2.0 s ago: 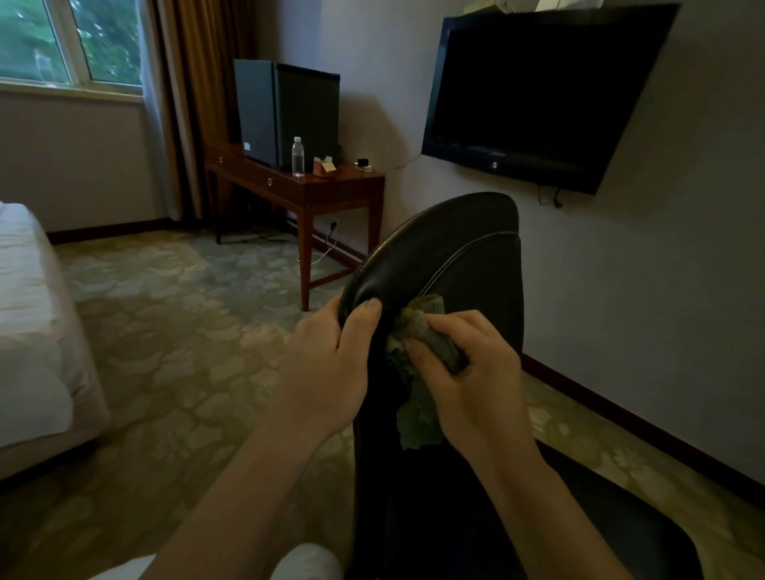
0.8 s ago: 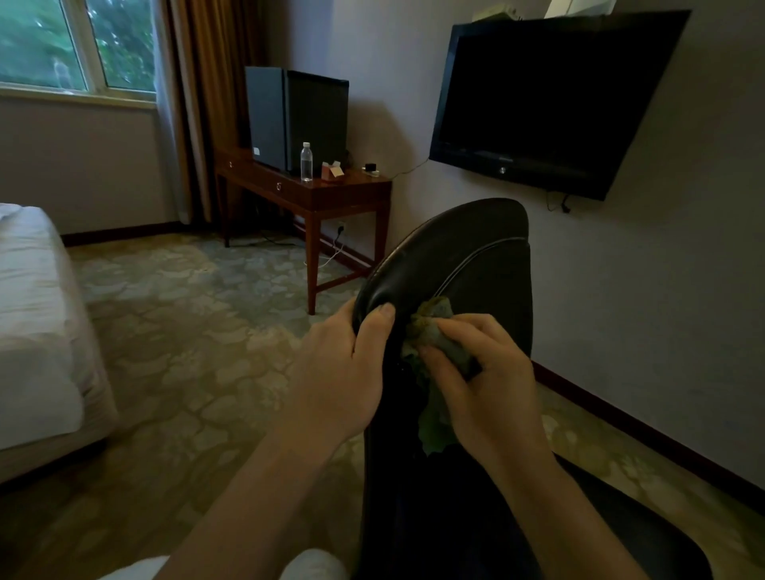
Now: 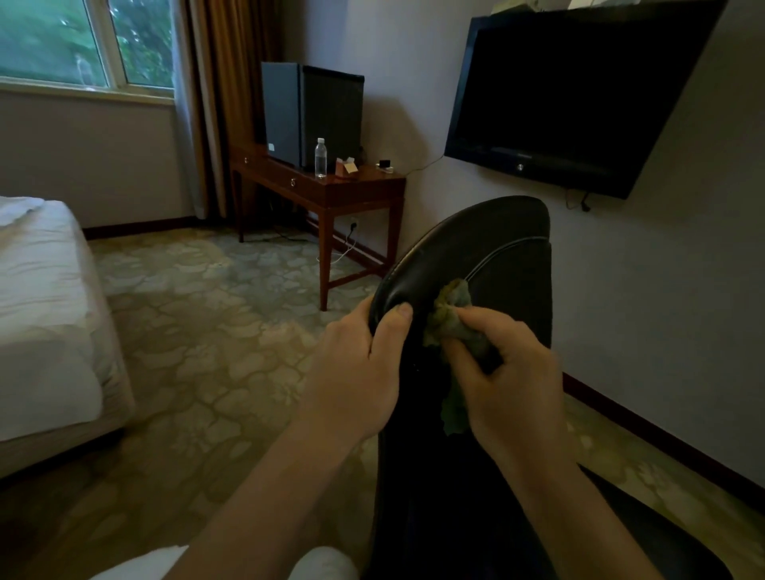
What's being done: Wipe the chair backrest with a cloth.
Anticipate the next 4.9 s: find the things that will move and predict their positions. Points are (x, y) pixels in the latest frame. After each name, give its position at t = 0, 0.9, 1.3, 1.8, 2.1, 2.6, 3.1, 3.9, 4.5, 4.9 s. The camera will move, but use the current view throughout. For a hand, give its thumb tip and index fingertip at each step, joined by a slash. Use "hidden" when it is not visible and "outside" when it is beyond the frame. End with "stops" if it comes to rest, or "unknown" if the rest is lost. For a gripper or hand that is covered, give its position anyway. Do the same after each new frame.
green cleaning cloth: (454, 332) (464, 318) (469, 316) (472, 310) (459, 324) (458, 325) (461, 318) (473, 301) (470, 292) (481, 271)
black leather office chair: (473, 404) (486, 400) (487, 399) (481, 396) (477, 396) (476, 397) (479, 395) (480, 396) (477, 380) (471, 371)
left hand: (405, 298)/(422, 329) (407, 302)/(422, 335) (407, 303)/(424, 335) (407, 301)/(428, 327) (408, 300)/(426, 325) (406, 302)/(423, 326) (405, 300)/(423, 323) (400, 299)/(420, 325) (400, 281)/(417, 305) (397, 273)/(406, 303)
right hand: (446, 341)/(443, 308) (456, 317)/(453, 293) (462, 313)/(458, 290) (466, 307)/(464, 283) (457, 331)/(453, 302) (454, 328)/(451, 299) (458, 321)/(453, 293) (467, 297)/(462, 278) (464, 298)/(461, 277) (479, 271)/(476, 258)

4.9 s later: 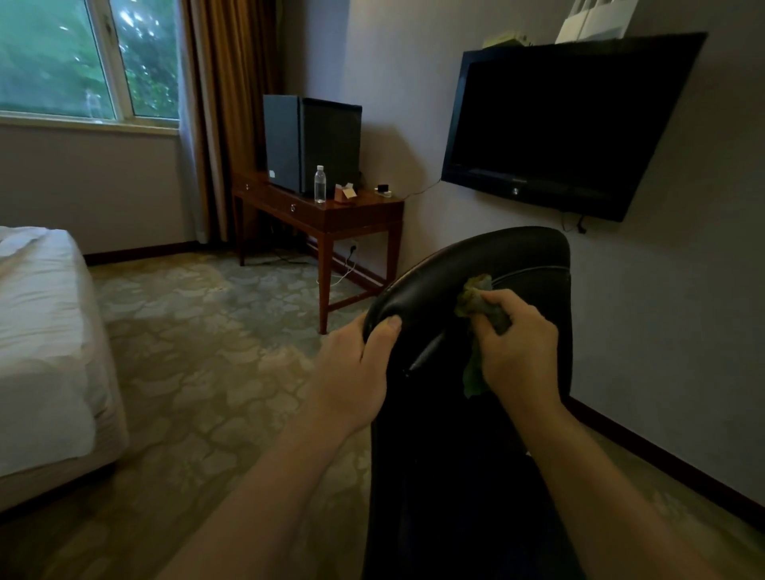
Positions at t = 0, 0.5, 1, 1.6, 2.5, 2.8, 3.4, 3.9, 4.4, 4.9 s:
green cleaning cloth: (477, 309) (488, 293) (512, 274) (596, 276) outside outside outside outside outside outside
black leather office chair: (470, 416) (486, 398) (526, 381) (633, 378) outside outside outside outside outside outside
left hand: (391, 314)/(402, 344) (405, 288)/(425, 300) (465, 302)/(417, 244) (556, 301)/(552, 254) outside outside outside outside outside outside
right hand: (475, 309)/(472, 296) (487, 293)/(481, 280) (513, 275)/(511, 262) (595, 282)/(592, 270) outside outside outside outside outside outside

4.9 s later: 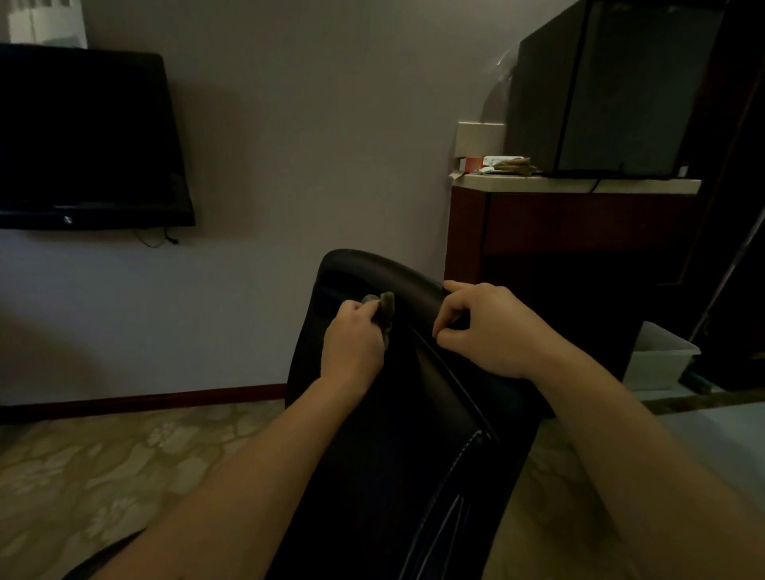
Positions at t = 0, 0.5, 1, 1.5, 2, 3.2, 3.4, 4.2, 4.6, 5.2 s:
green cleaning cloth: (382, 309) (387, 309) (392, 315) (399, 320) (403, 326) (420, 348) (410, 339) (425, 360) (437, 373) (435, 373)
black leather office chair: (398, 425) (399, 427) (399, 437) (395, 436) (390, 435) (392, 451) (389, 451) (383, 462) (383, 459) (382, 467)
left hand: (371, 312)/(376, 302) (379, 313)/(384, 303) (384, 319)/(388, 310) (393, 328)/(397, 312) (393, 332)/(396, 310) (413, 358)/(418, 333) (404, 340)/(410, 330) (417, 370)/(427, 350) (429, 391)/(436, 361) (429, 391)/(437, 362)
right hand: (433, 338)/(429, 337) (436, 331)/(434, 337) (446, 343)/(437, 347) (447, 342)/(441, 348) (460, 346)/(443, 302) (469, 347)/(441, 331) (471, 348)/(440, 336) (469, 353)/(441, 334) (469, 351)/(442, 329) (467, 348)/(441, 332)

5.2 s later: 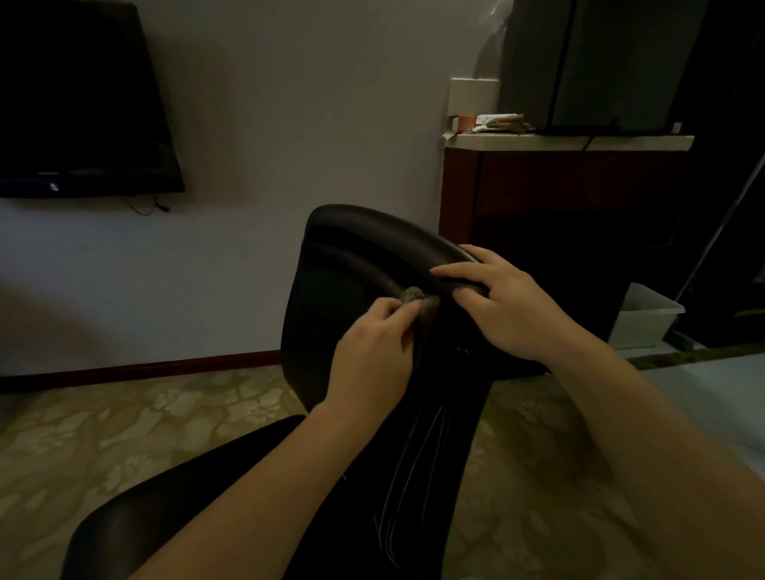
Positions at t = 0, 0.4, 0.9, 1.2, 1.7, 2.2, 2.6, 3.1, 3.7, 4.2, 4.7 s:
green cleaning cloth: (422, 307) (444, 325) (443, 329) (429, 314) (438, 325) (448, 339) (385, 335) (428, 353) (437, 350) (423, 361) (419, 365)
left hand: (416, 322)/(424, 298) (439, 340)/(441, 315) (436, 345)/(439, 316) (426, 326)/(428, 302) (428, 337)/(437, 309) (436, 350)/(452, 326) (370, 341)/(383, 315) (421, 369)/(441, 337) (426, 363)/(445, 338) (415, 378)/(434, 357) (404, 376)/(424, 361)
right hand: (451, 280)/(427, 268) (453, 281)/(428, 268) (451, 279)/(427, 268) (452, 281)/(426, 270) (451, 279)/(426, 269) (453, 280)/(428, 268) (466, 304)/(459, 258) (469, 343)/(484, 291) (470, 370)/(464, 369) (469, 368)/(464, 376) (459, 364)/(461, 368)

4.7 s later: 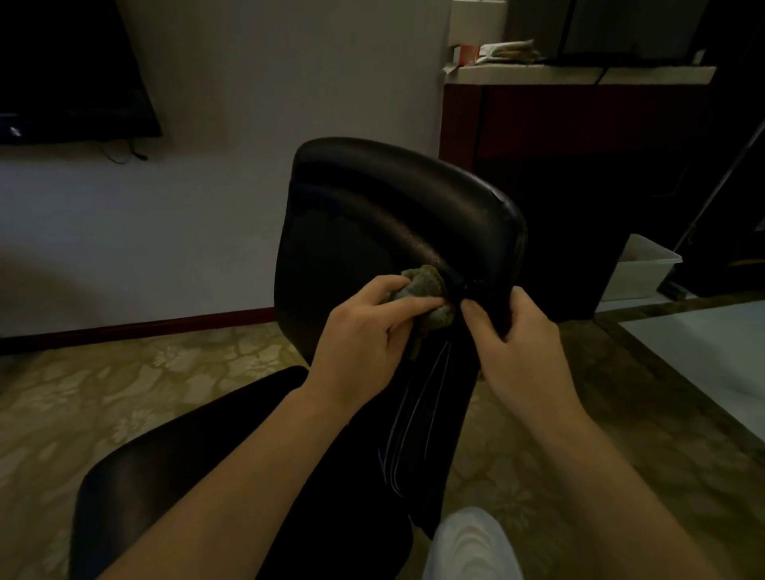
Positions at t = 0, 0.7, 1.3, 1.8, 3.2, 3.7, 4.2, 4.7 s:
green cleaning cloth: (426, 301) (423, 320) (424, 321) (426, 322) (396, 381) (401, 364) (397, 375) (402, 373)
left hand: (410, 314)/(432, 297) (412, 338)/(428, 322) (414, 336)/(432, 316) (415, 339)/(431, 316) (386, 398)/(403, 372) (390, 382)/(408, 358) (386, 393)/(403, 370) (391, 388)/(406, 363)
right hand: (470, 298)/(472, 303) (455, 296)/(470, 289) (456, 300)/(471, 294) (455, 302)/(471, 297) (438, 329)/(468, 316) (436, 336)/(467, 319) stops

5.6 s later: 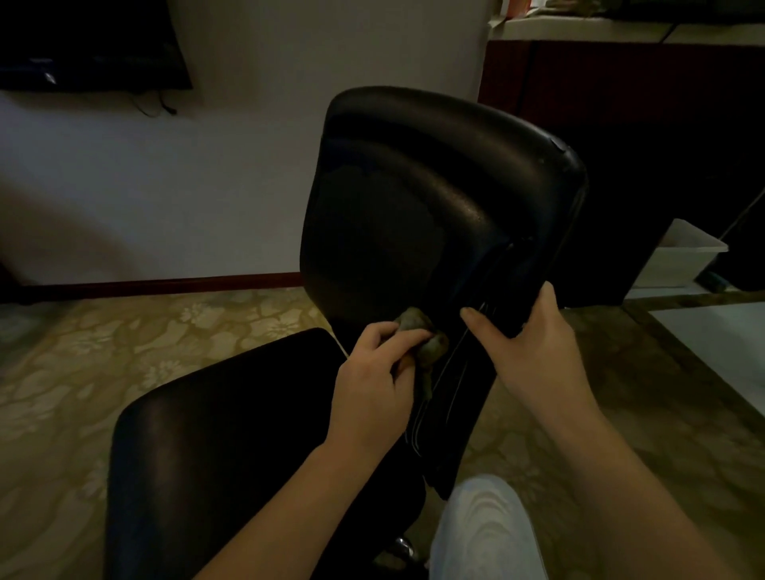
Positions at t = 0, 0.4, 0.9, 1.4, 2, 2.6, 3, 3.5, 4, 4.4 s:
green cleaning cloth: (422, 340) (408, 363) (404, 370) (410, 378) (408, 389) (404, 386) (414, 370) (410, 370) (393, 394) (388, 426)
left hand: (407, 352)/(427, 328) (395, 376)/(415, 357) (394, 384)/(412, 366) (396, 394)/(414, 371) (399, 403)/(416, 385) (394, 398)/(413, 381) (403, 379)/(418, 354) (398, 386)/(415, 359) (382, 409)/(398, 384) (380, 437)/(395, 411)
right hand: (464, 312)/(501, 293) (454, 324)/(497, 313) (455, 329)/(497, 314) (455, 330)/(496, 315) (449, 339)/(491, 318) (447, 340)/(489, 328) (445, 343)/(486, 336) (445, 345)/(486, 338) (442, 362)/(482, 350) (447, 369)/(482, 352)

